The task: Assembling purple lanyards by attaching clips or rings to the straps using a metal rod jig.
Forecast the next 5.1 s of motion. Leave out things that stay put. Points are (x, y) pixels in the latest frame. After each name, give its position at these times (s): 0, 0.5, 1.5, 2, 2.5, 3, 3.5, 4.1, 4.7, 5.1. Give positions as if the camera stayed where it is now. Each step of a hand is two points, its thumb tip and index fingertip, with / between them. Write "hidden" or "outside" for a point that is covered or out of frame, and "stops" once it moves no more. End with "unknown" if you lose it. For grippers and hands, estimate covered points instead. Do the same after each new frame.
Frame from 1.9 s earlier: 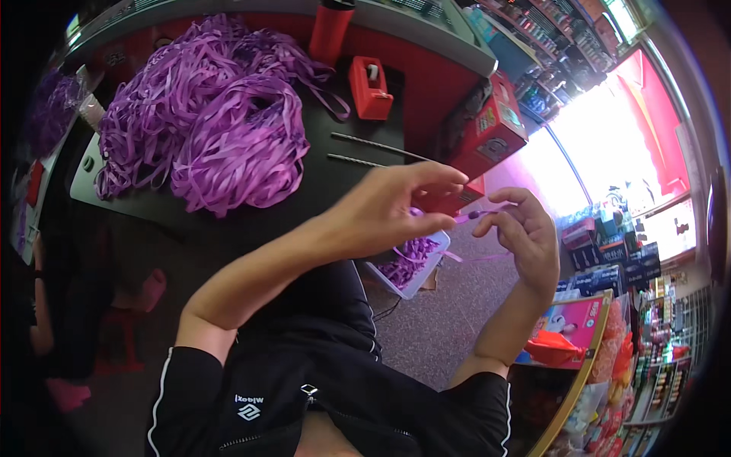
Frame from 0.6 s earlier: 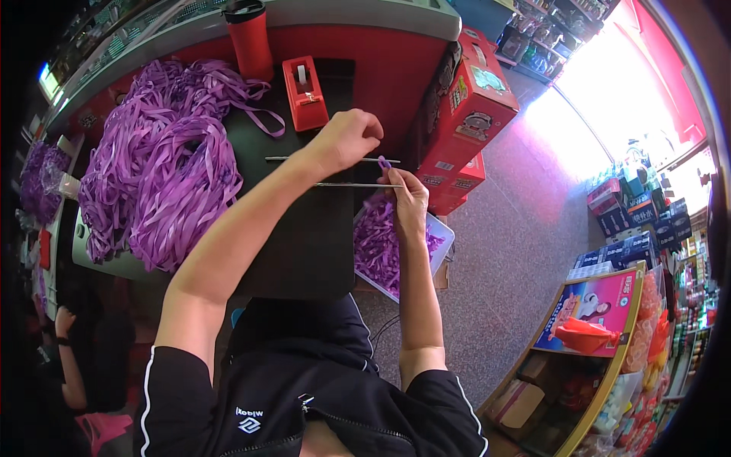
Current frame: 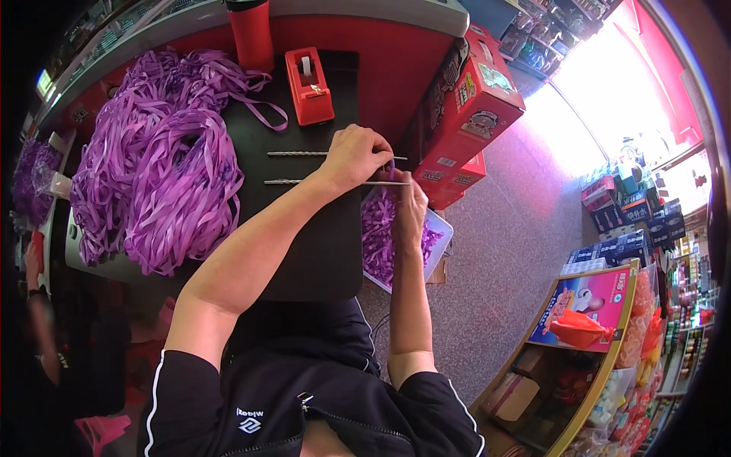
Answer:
purple lanyard strap: (391, 171) (395, 171) (383, 200) (391, 181) (376, 192) (373, 198) (373, 205) (374, 232) (391, 257) (421, 240)
right hand: (403, 175)/(393, 169) (390, 172)/(387, 169) (372, 248)/(372, 246) (399, 221)/(399, 219) (359, 235)/(361, 234) (358, 254)/(357, 248) (357, 265)/(357, 260) (364, 325)/(364, 318) (392, 358)/(392, 354) (454, 345)/(453, 327)

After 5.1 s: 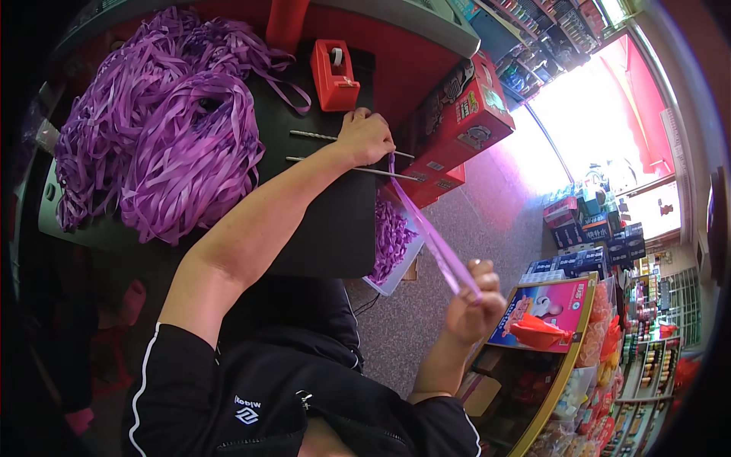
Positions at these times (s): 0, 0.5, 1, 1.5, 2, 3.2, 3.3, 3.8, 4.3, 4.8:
purple lanyard strap: (427, 228) (434, 147) (437, 139) (397, 132) (386, 178) (383, 178) (382, 173) (387, 169) (379, 168) (373, 173)
right hand: (468, 311)/(465, 298) (521, 116)/(510, 92) (513, 91)/(499, 71) (422, 70)/(404, 70) (369, 168)/(362, 169) (382, 228)/(384, 220) (393, 212)/(394, 204) (379, 178)/(380, 168) (371, 185)/(370, 180) (359, 198)/(358, 195)

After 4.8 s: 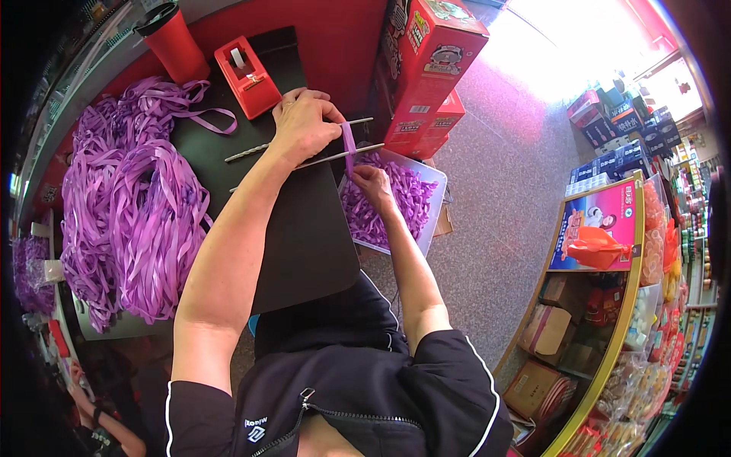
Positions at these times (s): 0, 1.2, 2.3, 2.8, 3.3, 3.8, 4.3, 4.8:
purple lanyard strap: (348, 146) (349, 163) (364, 169) (351, 108) (352, 119) (359, 138) (353, 141) (358, 147)
left hand: (333, 132)/(338, 125) (333, 131)/(339, 123) (341, 131)/(347, 124) (341, 131)/(344, 123) (339, 134)/(342, 125) (340, 130)/(348, 118) (333, 127)/(339, 113) (349, 132)/(367, 138)
right hand: (351, 175)/(350, 171) (358, 214)/(358, 210) (381, 230)/(382, 214) (356, 73)/(342, 66) (347, 84)/(339, 81) (354, 137)/(350, 136) (374, 158)/(364, 166) (377, 128)/(365, 156)

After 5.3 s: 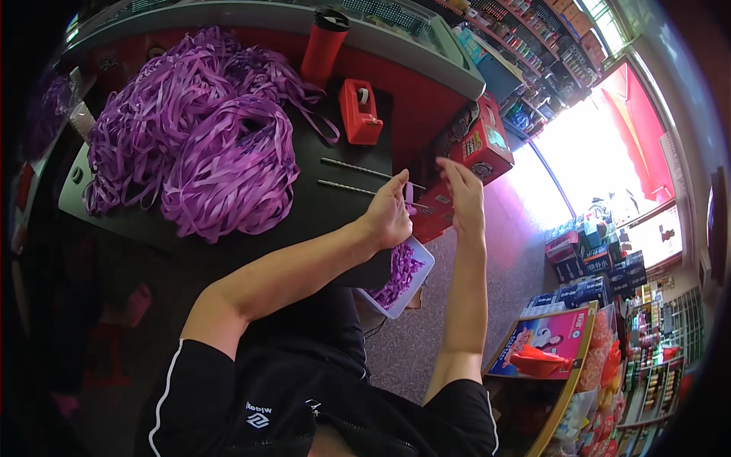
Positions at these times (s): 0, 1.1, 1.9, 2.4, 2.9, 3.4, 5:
small piece of clear tape: hidden hidden (379, 120) (380, 119) (389, 138) hidden hidden
left hand: (403, 167)/(408, 178) (409, 170)/(426, 176) (408, 173)/(432, 172) (407, 169)/(432, 167) (397, 161)/(421, 167) (412, 179)/(416, 180) (399, 173)/(409, 178)
right hand: (448, 164)/(439, 161) (389, 115)/(391, 124) (383, 127)/(384, 134) (384, 128)/(386, 132) (393, 136)/(389, 142) (428, 183)/(424, 196) (420, 193)/(417, 195)

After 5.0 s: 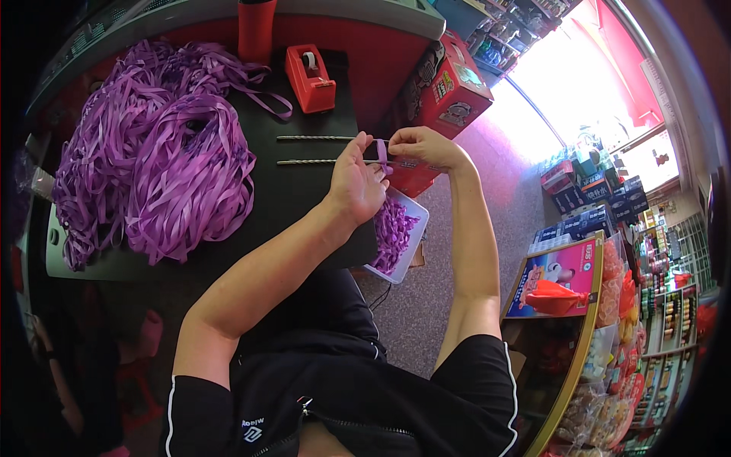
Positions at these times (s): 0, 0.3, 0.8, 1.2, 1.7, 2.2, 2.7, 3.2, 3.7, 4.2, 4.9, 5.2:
right hand: (393, 150)/(391, 152) (384, 148)/(386, 149) (382, 148)/(390, 151) (384, 150)/(393, 146) (413, 137)/(407, 143) (372, 156)/(359, 154) (374, 157)/(367, 156) (389, 150)/(383, 156) (399, 146)/(391, 156) (380, 159)/(373, 161) (365, 157)/(359, 160) (402, 155)/(401, 154)

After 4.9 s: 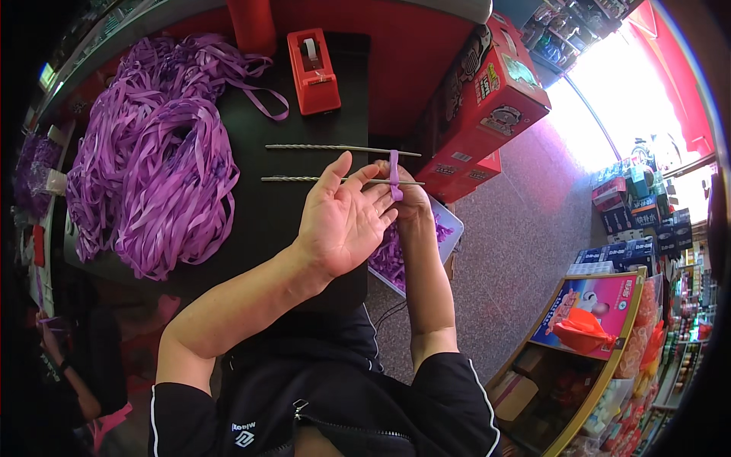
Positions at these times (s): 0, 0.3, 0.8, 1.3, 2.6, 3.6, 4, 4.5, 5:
purple lanyard strap: (394, 174) (393, 174) (397, 176) (397, 178) (401, 176) (413, 172) (415, 174) stops
left hand: (344, 155)/(389, 167) (347, 154)/(384, 170) (353, 152)/(413, 175) (353, 156)/(408, 172) (356, 184)/(363, 166) stops
right hand: (383, 166)/(376, 169) (428, 168)/(428, 166) (390, 166)/(386, 165) (392, 160)/(395, 161) (396, 145)/(392, 146) (416, 179)/(414, 186) (412, 150)/(408, 149) (417, 177)/(412, 189) (418, 150)/(411, 149)

